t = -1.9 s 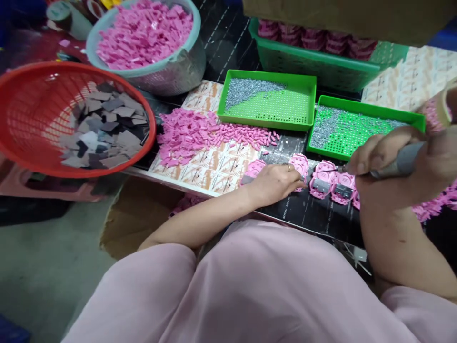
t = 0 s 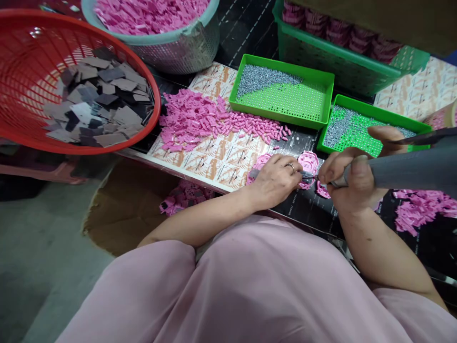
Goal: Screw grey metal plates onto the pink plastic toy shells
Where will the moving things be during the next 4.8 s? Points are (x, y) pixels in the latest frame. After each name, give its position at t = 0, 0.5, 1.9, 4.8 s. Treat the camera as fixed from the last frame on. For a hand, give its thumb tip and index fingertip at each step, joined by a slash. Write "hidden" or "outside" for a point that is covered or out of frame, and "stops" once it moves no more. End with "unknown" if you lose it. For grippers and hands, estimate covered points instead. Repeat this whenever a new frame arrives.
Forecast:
grey electric screwdriver: (400, 172) (415, 165) (410, 168) (443, 160)
pink toy shell with grey plate: (258, 169) (258, 169) (258, 169) (289, 158)
left hand: (300, 180)/(296, 180) (302, 180)/(299, 181) (303, 197)/(312, 181) (306, 175)/(310, 164)
right hand: (352, 162)/(347, 171) (359, 168)/(393, 125) (375, 158)/(364, 166) outside/(426, 166)

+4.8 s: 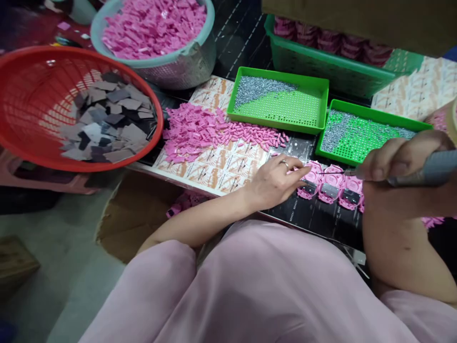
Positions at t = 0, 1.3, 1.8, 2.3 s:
grey electric screwdriver: (432, 171) (374, 183) (387, 171) outside
pink toy shell with grey plate: (287, 166) (288, 175) (289, 173) (292, 172)
left hand: (305, 181)/(308, 170) (288, 184)/(291, 178) stops
right hand: outside/(417, 176) (343, 169)/(344, 175) (323, 168)/(335, 137) (435, 93)/(446, 97)

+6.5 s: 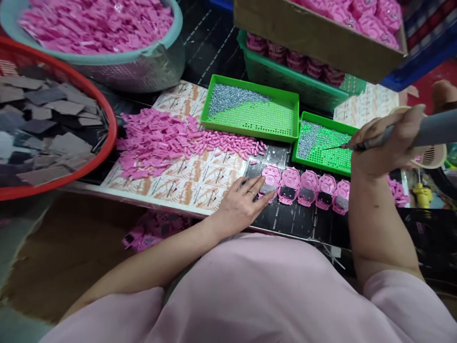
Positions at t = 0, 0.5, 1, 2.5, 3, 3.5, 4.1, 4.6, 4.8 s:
grey electric screwdriver: hidden (398, 118) (366, 157) outside outside hidden hidden hidden hidden
pink toy shell with grey plate: (269, 183) (269, 182) (270, 184) (276, 181) (276, 173) (243, 192) (220, 216) (220, 206) (220, 206)
pink toy shell with black plate: (288, 187) (288, 187) (288, 187) (288, 187) (289, 180) (264, 195) (247, 207) stops
pink toy shell with grey plate: (308, 189) (308, 189) (308, 189) (308, 189) (308, 189) (282, 204) (269, 208) stops
pink toy shell with black plate: (326, 191) (326, 191) (326, 191) (326, 191) (326, 191) (299, 208) (291, 214) stops
pink toy shell with grey plate: (342, 196) (342, 196) (342, 196) (342, 196) (342, 196) (323, 204) (309, 219) stops
left hand: (265, 201)/(274, 193) (265, 201)/(275, 192) (266, 203)/(276, 193) (274, 200)/(284, 187) (290, 213)/(307, 191) (272, 228)/(286, 208) (246, 196)/(251, 179) (231, 169)/(235, 154) (227, 197)/(231, 187)

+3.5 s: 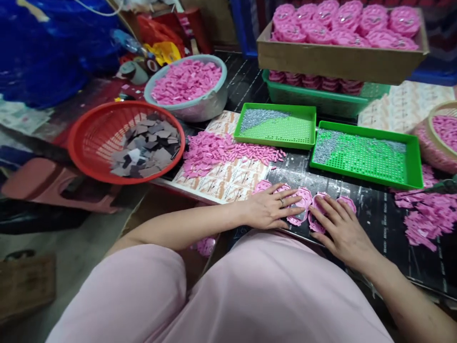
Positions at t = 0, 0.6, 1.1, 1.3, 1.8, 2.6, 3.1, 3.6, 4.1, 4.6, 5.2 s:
pink toy shell with grey plate: (263, 190) (243, 207) (243, 199) (243, 199) (249, 193) (251, 194) (253, 196) (253, 196) (256, 196) stops
pink toy shell with black plate: (283, 195) (266, 203) stops
pink toy shell with grey plate: (300, 205) (286, 207) stops
pink toy shell with black plate: (319, 212) (308, 214) stops
pink toy shell with grey plate: (346, 210) (326, 219) stops
left hand: (289, 227)/(304, 210) (266, 194)/(271, 180) (255, 171)/(259, 159) (249, 193)/(253, 185) (252, 216)/(257, 199) (254, 218)/(258, 202) stops
right hand: (314, 231)/(310, 208) (282, 170)/(283, 156) (273, 166)/(272, 159) (271, 168)/(273, 167) (262, 172)/(261, 170) (251, 169)/(254, 169) (248, 172)/(253, 174) (252, 175)/(257, 178) (255, 174)/(256, 172) (245, 181)/(255, 182) (249, 171)/(264, 169)

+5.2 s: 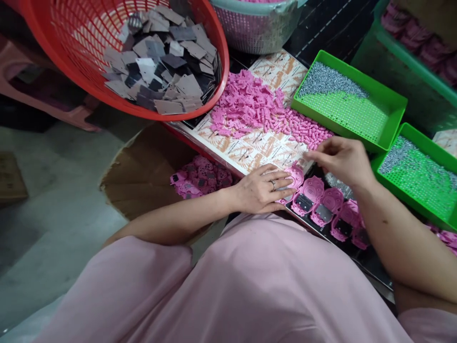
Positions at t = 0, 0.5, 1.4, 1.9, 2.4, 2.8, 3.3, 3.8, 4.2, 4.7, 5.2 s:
pink toy shell with grey plate: (292, 181) (280, 176) stops
pink toy shell with black plate: (308, 196) (312, 192) (310, 192) (304, 183) stops
pink toy shell with grey plate: (327, 207) (327, 207) (327, 207) (330, 204) (323, 197) (323, 199) (326, 192) (325, 188) stops
pink toy shell with black plate: (346, 221) (346, 221) (346, 221) (346, 221) (346, 221) (346, 221) (346, 221) (338, 212) (333, 209) stops
left hand: (286, 208)/(293, 192) (304, 219)/(315, 203) (304, 216)/(315, 201) (315, 227)/(332, 210) (310, 212)/(321, 200) (310, 213)/(323, 201) (319, 219)/(332, 207) (328, 232)/(345, 220) (321, 229)/(340, 216) stops
right hand: (303, 154)/(316, 157) (327, 179)/(320, 168) (310, 171)/(319, 162) (335, 159)/(334, 158) (332, 176)/(330, 174) (320, 177)/(326, 167) (347, 149)/(338, 152) (345, 156)/(336, 152) (347, 152)/(341, 155) (347, 149)/(338, 146) (343, 154)/(338, 152)

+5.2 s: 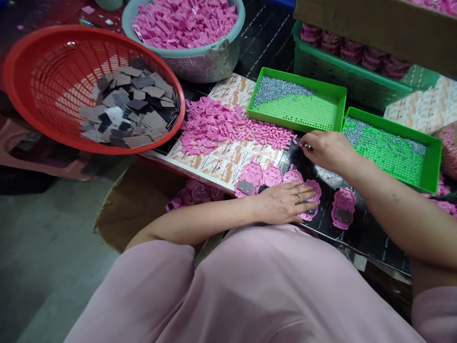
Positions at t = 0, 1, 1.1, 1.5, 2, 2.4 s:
pink toy shell with black plate: (309, 199) (311, 199) (309, 199) (312, 191) (307, 189) (307, 189)
left hand: (304, 221)/(317, 204) (304, 221)/(318, 204) (304, 219)/(318, 202) (313, 223)/(329, 207) (333, 220)/(345, 213) (324, 221)/(340, 215)
right hand: (305, 147)/(302, 145) (304, 159)/(305, 155) (299, 145)/(300, 142) (316, 155)/(315, 153) (351, 187)/(349, 186) (331, 183)/(330, 185)

